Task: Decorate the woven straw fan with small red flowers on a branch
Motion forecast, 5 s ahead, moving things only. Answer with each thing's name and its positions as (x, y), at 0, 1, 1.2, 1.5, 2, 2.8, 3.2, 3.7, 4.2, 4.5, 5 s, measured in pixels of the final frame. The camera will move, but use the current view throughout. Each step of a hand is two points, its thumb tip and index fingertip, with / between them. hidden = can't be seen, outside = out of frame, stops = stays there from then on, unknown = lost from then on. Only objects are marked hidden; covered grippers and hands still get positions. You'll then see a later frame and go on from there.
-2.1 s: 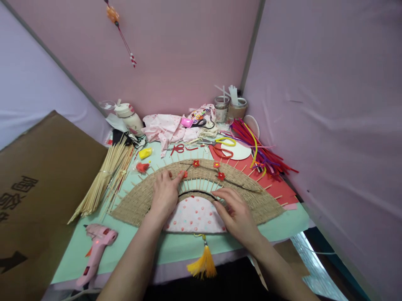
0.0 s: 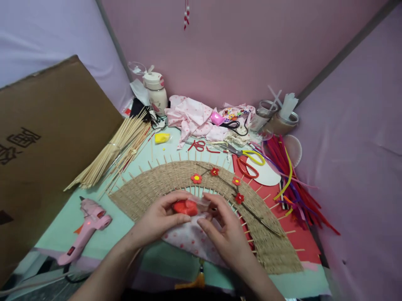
red clay in clear plastic bag: (186, 207) (195, 222) (193, 225) (192, 223) (192, 218) (188, 225) (190, 248) (187, 254) (186, 244) (187, 232) (195, 226)
left hand: (192, 214)/(196, 199) (195, 226)/(197, 219) (196, 229)/(199, 215) (190, 226)/(200, 220) (194, 221)/(197, 213) (192, 234)/(200, 221) (196, 252)/(204, 244) (194, 261)/(198, 261) (190, 258)/(195, 255) (192, 244)/(199, 232) (194, 228)/(200, 219)
right hand: (201, 217)/(201, 197) (204, 218)/(208, 227) (200, 221)/(207, 230) (199, 222)/(205, 232) (206, 214)/(210, 226) (196, 240)/(195, 221) (206, 254)/(200, 242) (201, 256)/(198, 249) (204, 257)/(202, 260) (210, 247)/(200, 241) (205, 235)/(201, 226)

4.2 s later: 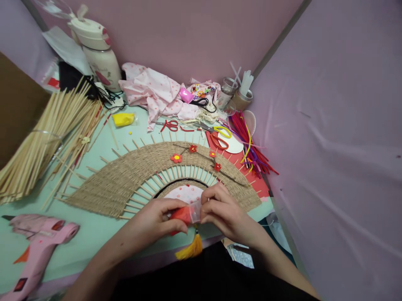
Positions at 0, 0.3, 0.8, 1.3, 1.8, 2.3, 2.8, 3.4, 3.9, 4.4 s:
red clay in clear plastic bag: (183, 215) (182, 205) (187, 198) (185, 199) (182, 196) (179, 192) (142, 167) (103, 140) stops
small red clay ball: hidden hidden hidden hidden hidden (200, 187) (184, 165) (174, 170) (172, 186) (127, 170)
left hand: (188, 225)/(191, 221) (187, 214)/(191, 203) (185, 201)/(189, 191) (185, 202)/(189, 191) (182, 199)/(187, 187) (175, 193)/(178, 188) (130, 141)/(122, 127) (175, 170)/(168, 159) (174, 185)/(169, 184) (124, 168)/(130, 167)
right hand: (202, 217)/(201, 220) (206, 208)/(196, 207) (197, 202)/(192, 196) (193, 200)/(189, 192) (189, 197)/(186, 195) (197, 191)/(199, 194) (186, 167)/(185, 166) (185, 172)/(175, 163) (174, 184)/(174, 188) (139, 136)/(141, 132)

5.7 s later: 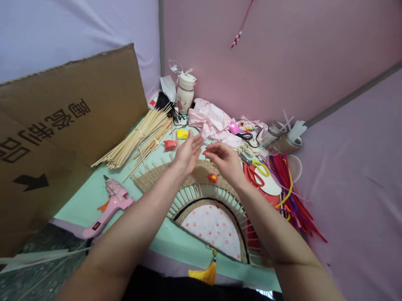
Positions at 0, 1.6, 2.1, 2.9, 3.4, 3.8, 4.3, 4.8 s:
small red clay ball: (205, 152) hidden hidden (194, 184) hidden hidden hidden hidden
left hand: (194, 132)/(205, 137) (170, 152)/(197, 147) (171, 156)/(201, 156) (178, 158)/(203, 155) (173, 159)/(203, 159) (174, 157)/(205, 158) (183, 159)/(210, 158) (181, 157)/(208, 157)
right hand: (205, 154)/(205, 153) (179, 228)/(182, 176) (175, 238)/(178, 180) (196, 222)/(198, 168) (183, 231)/(187, 174) (183, 236)/(186, 175) (189, 223)/(189, 170) (192, 230)/(191, 178)

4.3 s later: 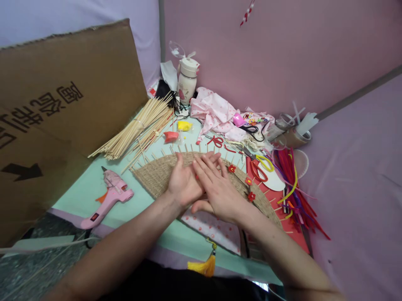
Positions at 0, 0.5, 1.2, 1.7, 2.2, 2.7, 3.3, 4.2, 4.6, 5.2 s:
small red clay ball: hidden hidden (216, 168) hidden hidden hidden hidden (213, 155) stops
left hand: (183, 151)/(211, 152) (181, 150)/(209, 150) (184, 144)/(207, 146) (167, 139)/(189, 139) (168, 141)/(188, 140) (167, 141)/(187, 141) (171, 142)/(187, 141) (170, 143)/(182, 144) (187, 146)/(185, 138) (196, 143)/(192, 145)
right hand: (189, 219)/(189, 163) (192, 226)/(191, 172) (219, 168)/(213, 166) (218, 155)/(215, 155) (216, 155)/(213, 157) (216, 154)/(212, 157) (223, 159)/(212, 156) (223, 147)/(215, 143) (199, 139)/(196, 138) (198, 146)/(196, 146)

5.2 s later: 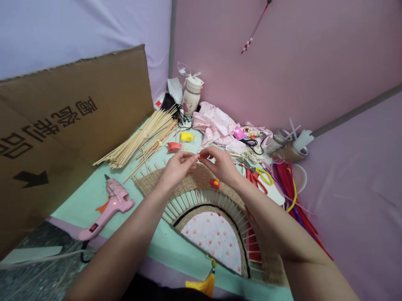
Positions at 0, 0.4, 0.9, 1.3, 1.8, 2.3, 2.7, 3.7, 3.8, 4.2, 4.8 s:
small red clay ball: (199, 158) (203, 165) (192, 160) (185, 157) (189, 159) hidden hidden hidden hidden hidden (196, 183)
left hand: (199, 156)/(195, 157) (207, 163)/(201, 163) (197, 159)/(194, 157) (186, 154)/(186, 159) (188, 162)/(190, 158) (173, 156)/(205, 155) (180, 161)/(207, 157) (179, 158)/(207, 158) (179, 158)/(207, 158) (181, 158)/(210, 159) (183, 160)/(209, 158)
right hand: (201, 158)/(199, 158) (206, 166)/(203, 167) (209, 152)/(210, 151) (194, 149)/(193, 150) (204, 151)/(197, 148) (183, 224)/(186, 169) (192, 237)/(188, 166) (188, 243)/(188, 181) (188, 244)/(186, 184) (191, 240)/(191, 179) (202, 222)/(200, 170)

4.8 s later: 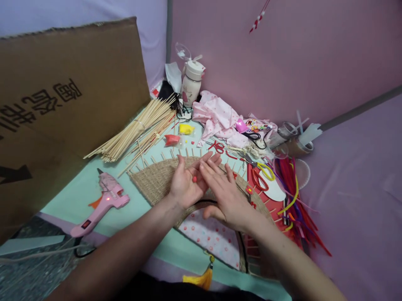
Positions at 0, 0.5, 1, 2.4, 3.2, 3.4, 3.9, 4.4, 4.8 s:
small red clay ball: (195, 179) hidden hidden (213, 160) stops
left hand: (181, 153)/(209, 152) (176, 150)/(207, 150) (179, 149)/(203, 149) (177, 148)/(196, 149) (177, 148)/(196, 149) (178, 148)/(197, 149) (177, 149)/(196, 149) (194, 156)/(208, 159) (196, 153)/(195, 147)
right hand: (200, 221)/(199, 166) (191, 234)/(189, 177) (212, 180)/(202, 177) (218, 163)/(213, 155) (219, 171)/(213, 162) (223, 169)/(217, 158) (219, 174)/(213, 162) (215, 149)/(211, 145) (189, 139)/(187, 140)

